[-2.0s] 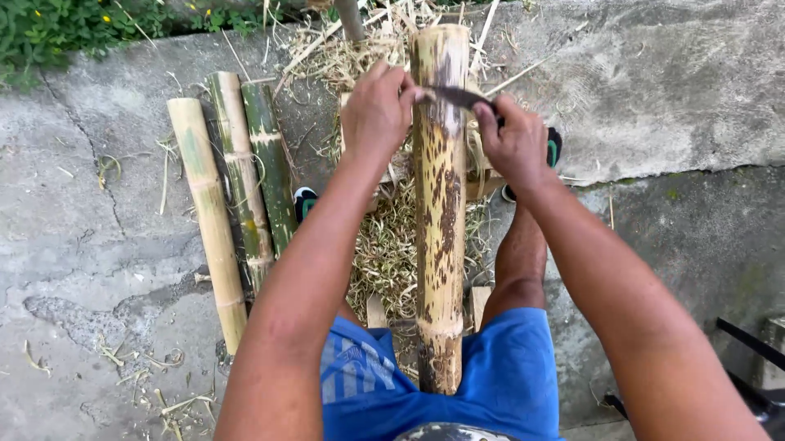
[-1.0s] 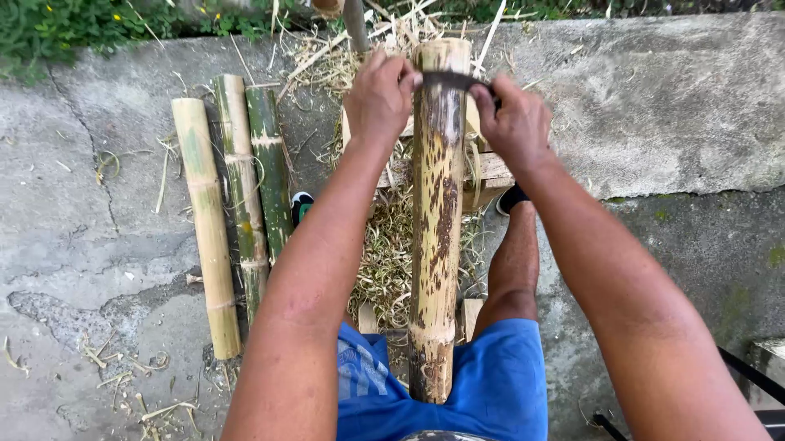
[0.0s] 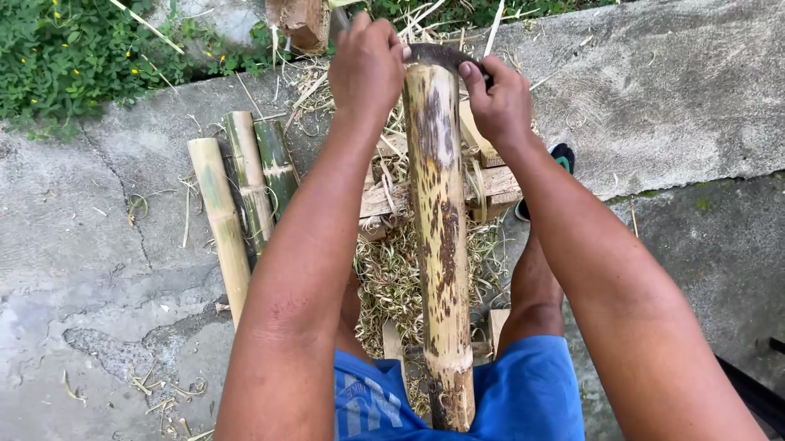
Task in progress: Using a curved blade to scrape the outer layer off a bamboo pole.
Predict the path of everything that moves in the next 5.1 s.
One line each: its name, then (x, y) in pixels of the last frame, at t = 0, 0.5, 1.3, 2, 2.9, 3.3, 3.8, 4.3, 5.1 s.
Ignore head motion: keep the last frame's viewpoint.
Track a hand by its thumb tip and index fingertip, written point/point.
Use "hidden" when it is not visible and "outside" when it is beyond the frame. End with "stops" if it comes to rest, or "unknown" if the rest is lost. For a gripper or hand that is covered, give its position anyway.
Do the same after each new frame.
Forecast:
curved blade with dark handle: (449, 58) (455, 89) (446, 56) (455, 88) (450, 53) (449, 60) (455, 52) (452, 165) (452, 138)
left hand: (408, 49)/(393, 55) (410, 80)/(398, 86) (403, 48)/(389, 54) (408, 81)/(396, 87) (411, 30)/(398, 32) (407, 39)/(398, 43) (411, 39)/(397, 44) (406, 159)/(396, 164) (408, 133)/(395, 140)
right hand: (467, 67)/(473, 89) (472, 100)/(477, 121) (461, 65)/(471, 85) (469, 99)/(479, 121) (463, 65)/(465, 93) (464, 76)/(464, 104) (471, 64)/(479, 90) (467, 164)/(475, 174) (469, 137)/(481, 150)

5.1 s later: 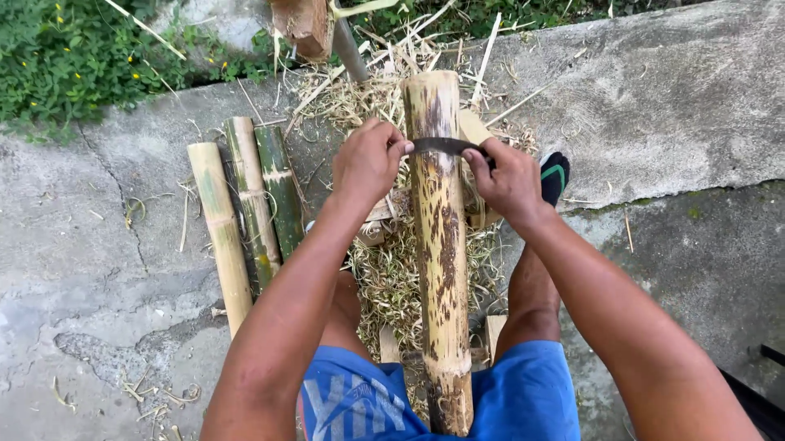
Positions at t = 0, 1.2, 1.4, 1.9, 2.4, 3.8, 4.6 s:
curved blade with dark handle: (451, 146) (459, 274) (457, 158) (460, 111) (460, 183) hidden (453, 351)
left hand: (408, 140)/(396, 147) (414, 276)/(408, 280) (409, 160)/(403, 170) (417, 102)/(404, 108) (420, 180)/(410, 186) (388, 102)/(379, 117) (413, 359)/(409, 361)
right hand: (468, 145)/(479, 157) (478, 265)/(488, 266) (475, 160)/(486, 171) (474, 116)/(483, 134) (473, 190)/(491, 201) (467, 119)/(473, 120) (466, 354)/(473, 351)

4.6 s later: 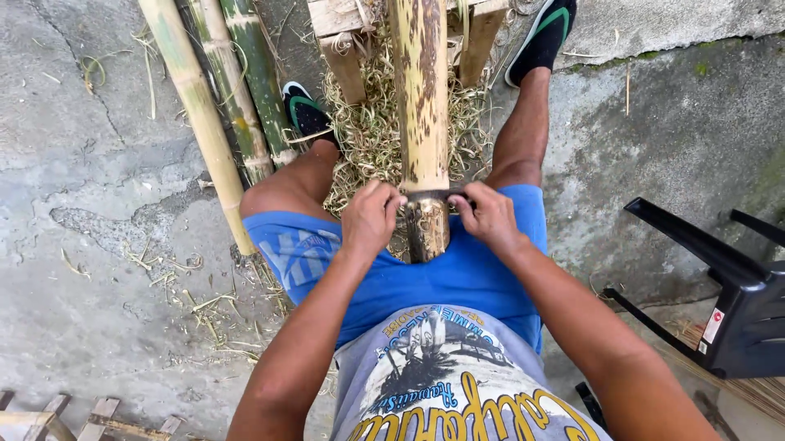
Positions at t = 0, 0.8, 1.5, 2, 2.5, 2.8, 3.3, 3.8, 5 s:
curved blade with dark handle: (439, 194) (430, 41) (520, 96) (567, 10) outside outside outside outside outside
bamboo pole with brown speckles: (421, 67) (421, 67) (422, 66) (414, 57) (415, 86) (421, 60) (420, 84) (410, 73) (423, 58)
left hand: (399, 200)/(395, 203) (378, 39)/(371, 50) (436, 201)/(422, 162) (444, 116)/(372, 64) (437, 123)/(380, 72) (446, 78)/outside outside outside outside
right hand: (453, 199)/(460, 197) (446, 44)/(465, 53) (520, 141)/(503, 158) (568, 56)/(540, 76) outside outside outside outside outside

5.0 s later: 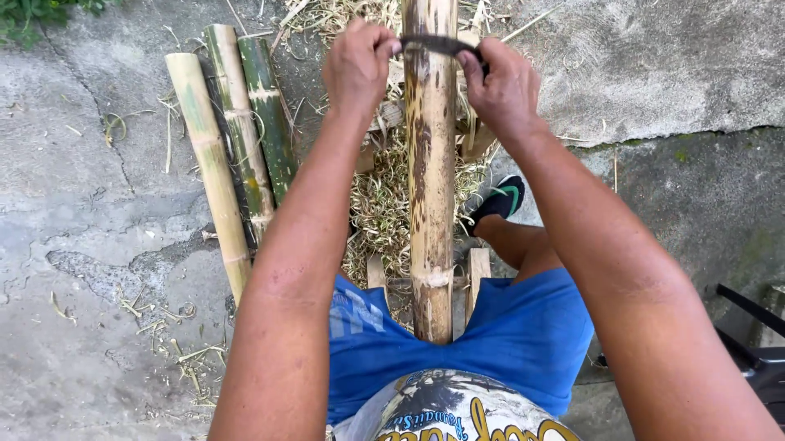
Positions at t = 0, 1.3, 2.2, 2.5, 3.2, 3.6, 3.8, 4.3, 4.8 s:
curved blade with dark handle: (446, 45) (455, 209) (452, 67) (448, 143) (439, 144) (437, 161) (443, 205) (439, 276) (436, 259)
left hand: (394, 42)/(391, 52) (413, 203)/(409, 205) (404, 61)/(391, 72) (403, 138)/(392, 148) (398, 142)/(392, 148) (396, 154)/(389, 162) (402, 200)/(393, 209) (400, 278)/(397, 276) (394, 248)/(395, 255)
right hand: (465, 51)/(481, 70) (474, 216)/(488, 223) (472, 76)/(486, 93) (466, 149)/(482, 165) (462, 157)/(468, 168) (456, 166)/(471, 175) (461, 210)/(475, 216) (458, 280)/(466, 278) (454, 263)/(465, 266)

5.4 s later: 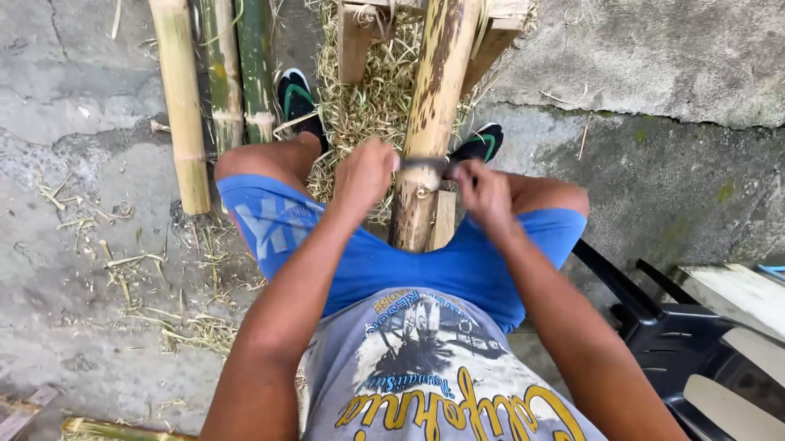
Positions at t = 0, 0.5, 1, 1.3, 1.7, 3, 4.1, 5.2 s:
curved blade with dark handle: (435, 164) (440, 136) (447, 82) (453, 44) (428, 181) outside (455, 33) outside
left hand: (388, 158)/(389, 165) (399, 129)/(398, 133) outside (405, 38)/(401, 46) (384, 172)/(380, 186) outside (402, 21)/(400, 26) outside
right hand: (456, 175)/(466, 183) (464, 144)/(466, 144) outside (479, 54)/(489, 67) (449, 190)/(457, 195) outside (473, 41)/(480, 62) outside

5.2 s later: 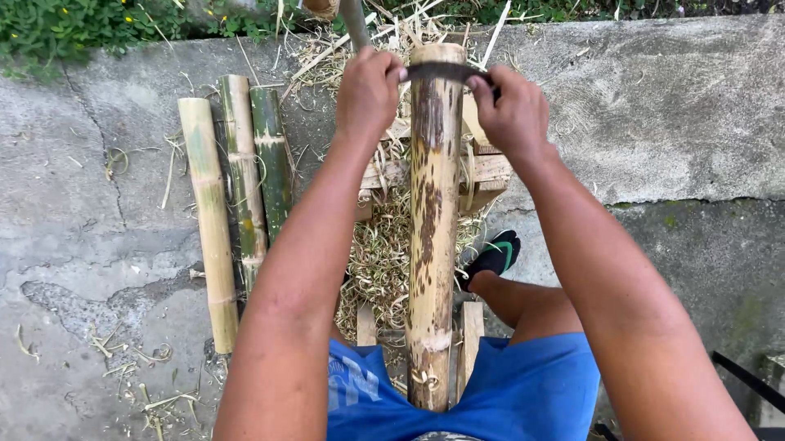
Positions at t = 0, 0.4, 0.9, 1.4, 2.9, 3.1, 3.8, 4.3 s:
curved blade with dark handle: (454, 72) (449, 51) (451, 43) (454, 129) (462, 82) (460, 47) (459, 106) (463, 101)
left hand: (403, 70)/(398, 80) (397, 46)/(396, 54) (401, 46)/(396, 54) (401, 127)/(398, 134) (411, 62)/(407, 71) (412, 36)/(408, 44) (404, 104)/(401, 114) (413, 98)/(406, 104)
right hand: (473, 82)/(484, 100) (472, 64)/(481, 84) (474, 58)/(488, 81) (473, 136)/(484, 150) (483, 92)/(482, 112) (481, 63)/(489, 88) (479, 113)/(484, 127) (479, 108)/(491, 125)

